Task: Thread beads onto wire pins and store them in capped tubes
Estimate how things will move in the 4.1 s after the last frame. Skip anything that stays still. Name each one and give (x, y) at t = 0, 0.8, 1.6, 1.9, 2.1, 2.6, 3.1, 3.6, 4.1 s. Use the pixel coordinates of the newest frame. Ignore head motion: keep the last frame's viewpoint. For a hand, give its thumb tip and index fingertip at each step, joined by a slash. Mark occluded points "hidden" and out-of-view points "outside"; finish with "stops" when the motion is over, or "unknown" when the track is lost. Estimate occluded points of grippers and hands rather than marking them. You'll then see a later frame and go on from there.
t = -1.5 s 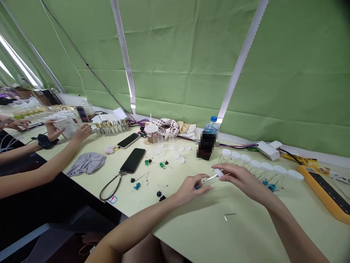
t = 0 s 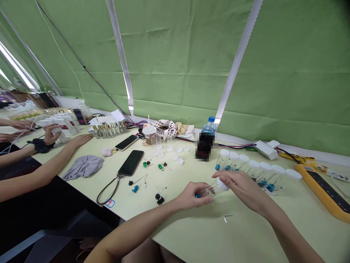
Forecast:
clear plastic tube with blue piece: (209, 190) (232, 260) (198, 216) (200, 213) (202, 215) (205, 220) (200, 220) (205, 221) (206, 221)
white tube cap: (222, 184) outside (203, 205) (203, 202) (204, 204) (210, 214) (228, 206) (217, 211) (216, 209)
left hand: (215, 201)/(215, 196) outside/(217, 254) (205, 218)/(203, 209) (208, 217)/(206, 201) (211, 208)/(211, 196) (216, 217)/(213, 205) (212, 217)/(206, 194) (215, 221)/(209, 196) (214, 224)/(213, 210)
right hand: (220, 176)/(215, 184) (259, 227)/(222, 215) (234, 220)/(227, 217) (234, 219)/(229, 223) (228, 215)/(226, 218) (215, 212)/(215, 205) (225, 203)/(224, 200) (217, 198)/(212, 201) (217, 208)/(210, 193)

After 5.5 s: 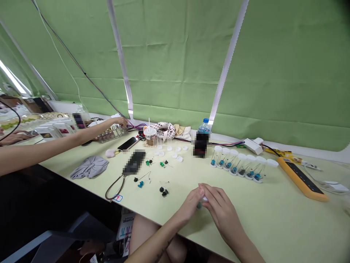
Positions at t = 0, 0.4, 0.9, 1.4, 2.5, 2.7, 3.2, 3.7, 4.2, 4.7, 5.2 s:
clear plastic tube with blue piece: (200, 203) (199, 202) (197, 175) (201, 155) stops
white tube cap: (204, 198) (203, 194) (196, 163) (203, 147) stops
empty clear plastic tube: hidden hidden hidden hidden hidden hidden (176, 149) (195, 173) (204, 177) stops
white tube cap: hidden hidden hidden hidden hidden hidden (174, 155) (194, 179) (203, 184) (208, 187) (209, 189)
black plastic bead block: (165, 193) (165, 193) (165, 193) (165, 193) (165, 193) (165, 193) (165, 193) (177, 192) (189, 192) stops
round black bead: (162, 189) (162, 189) (162, 189) (162, 189) (162, 189) (162, 189) (162, 189) (171, 186) (180, 182) (182, 184) (184, 184)
thin wire pin: (166, 182) (166, 182) (166, 182) (166, 182) (166, 182) (166, 182) (166, 182) (182, 184) (191, 183) stops
left hand: (204, 190)/(212, 197) (202, 187)/(212, 192) (198, 182)/(199, 177) (202, 161)/(200, 156) (158, 186)/(160, 182) (157, 195)/(162, 183) (167, 211)/(165, 185) (182, 198)/(184, 189) (180, 180)/(183, 176) (180, 187)/(182, 183) (184, 189)/(186, 183)
right hand: (205, 201)/(198, 186) (202, 198)/(199, 181) (223, 201)/(220, 184) (216, 211)/(212, 194) (195, 206)/(188, 194) (186, 177)/(183, 169) (173, 157)/(176, 153) (194, 181)/(192, 177) (203, 187)/(200, 182) (202, 189)/(201, 180) (207, 194)/(205, 186)

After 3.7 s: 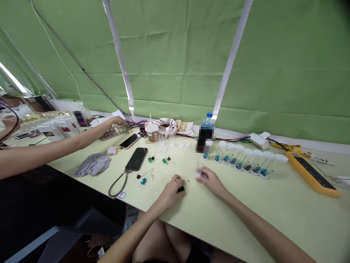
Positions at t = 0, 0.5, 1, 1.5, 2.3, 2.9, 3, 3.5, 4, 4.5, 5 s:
empty clear plastic tube: (199, 169) (209, 173) (209, 174) (208, 175) (208, 174) (209, 175) (209, 175) (209, 175) (209, 175) (208, 173) (203, 171)
white tube cap: (197, 176) (207, 181) (213, 184) (214, 186) (216, 183) stops
black plastic bead block: (180, 189) (193, 188) stops
round black bead: (174, 182) (183, 179) (185, 181) stops
thin wire pin: (185, 180) (194, 180) (194, 180) (194, 180) (196, 177) (200, 163) (203, 161) (221, 172) (223, 172) stops
left hand: (185, 194)/(187, 185) (184, 177)/(186, 172) (183, 183)/(185, 179) (187, 186)/(189, 179) (193, 179)/(195, 177) (193, 163)/(193, 163) (197, 162)/(196, 162) (214, 172)/(213, 172) (209, 169)/(213, 167) (214, 178)/(213, 161) (210, 172)/(208, 160)
right hand: (197, 177)/(196, 173) (207, 183)/(204, 178) (206, 185)/(204, 176) (211, 190)/(209, 182) (207, 182)/(205, 177) (218, 176)/(217, 166) (225, 174)/(224, 165) (234, 174)/(232, 173) (233, 176)/(232, 176) (239, 169)/(239, 169) (237, 168)/(235, 169)

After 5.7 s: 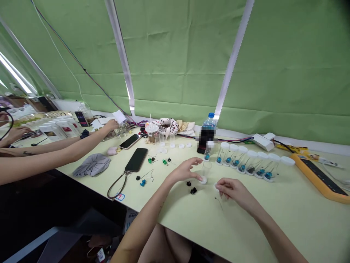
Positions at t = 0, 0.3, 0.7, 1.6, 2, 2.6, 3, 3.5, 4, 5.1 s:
black plastic bead block: (194, 191) (194, 191) (194, 191) (194, 187) (192, 186) (192, 185) (193, 181) (200, 183) stops
thin wire pin: (219, 202) (219, 202) (219, 202) (219, 202) (219, 202) (219, 202) (219, 202) (219, 202) hidden (214, 178)
left hand: (202, 180)/(204, 163) (186, 178)/(189, 176) (184, 176)/(191, 178) (199, 198)/(197, 188) (188, 187)/(192, 181) (192, 192)/(197, 186) (194, 189)/(195, 181) (202, 190)/(200, 183) (204, 190)/(200, 183) (207, 184)/(210, 182)
right hand: (217, 185)/(218, 190) (213, 191)/(212, 198) (210, 193)/(206, 195) (223, 196)/(216, 200) (215, 194)/(214, 199) (214, 195)/(213, 199) (212, 189)/(212, 194) (217, 189)/(213, 190) (217, 191)/(213, 192) (229, 186)/(217, 180)

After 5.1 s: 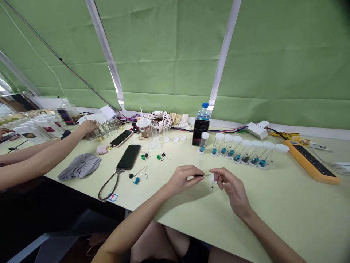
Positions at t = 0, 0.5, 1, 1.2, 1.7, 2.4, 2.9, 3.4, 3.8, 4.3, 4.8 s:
black plastic bead block: (196, 176) (183, 154) (182, 156) (183, 157) (181, 157) (185, 158) (185, 159) (194, 169) stops
thin wire pin: (208, 176) (179, 145) (177, 145) (177, 146) (176, 146) (185, 147) (183, 147) (197, 157) (195, 157) (199, 158) (200, 160)
small metal hex key: hidden hidden (187, 171) (188, 171) (189, 174) (197, 182) (200, 188) (202, 176) (203, 174) stops
left hand: (202, 179)/(204, 176) (182, 153)/(184, 151) (181, 153)/(184, 152) (182, 153)/(184, 153) (181, 152)/(182, 154) (185, 155)/(186, 156) (185, 155)/(186, 157) (196, 166)/(195, 167) (195, 164)/(195, 167) (197, 166)/(196, 169) (198, 166)/(197, 169)
right hand: (224, 180)/(212, 174) (202, 183)/(194, 177) (192, 177)/(189, 177) (194, 177)/(190, 179) (199, 179)/(196, 182) (205, 179)/(203, 184) (202, 181)/(209, 190) (204, 176)/(202, 184) (209, 178)/(203, 179) (212, 175)/(205, 173) (212, 178)/(204, 175)

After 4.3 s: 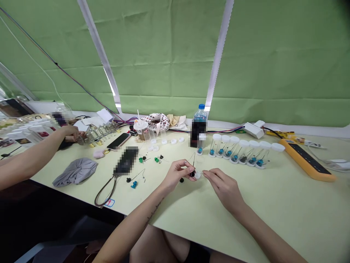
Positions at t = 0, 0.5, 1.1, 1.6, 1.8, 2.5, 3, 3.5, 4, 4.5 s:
thin wire pin: (194, 161) (195, 163) (197, 164) (200, 173) (200, 174) (194, 166) (193, 167) (200, 176) (196, 166) (198, 168)
small metal hex key: (200, 172) (199, 174) (199, 175) (201, 178) (201, 179) (199, 177) (198, 175) (203, 181) (199, 174) (202, 175)
left hand: (194, 168)/(194, 171) (195, 169)/(194, 172) (196, 171)/(195, 173) (199, 177)/(199, 178) (200, 179)/(200, 179) (197, 173)/(196, 175) (197, 174)/(195, 175) (200, 178)/(201, 178) (195, 171)/(196, 172) (196, 173)/(198, 175)

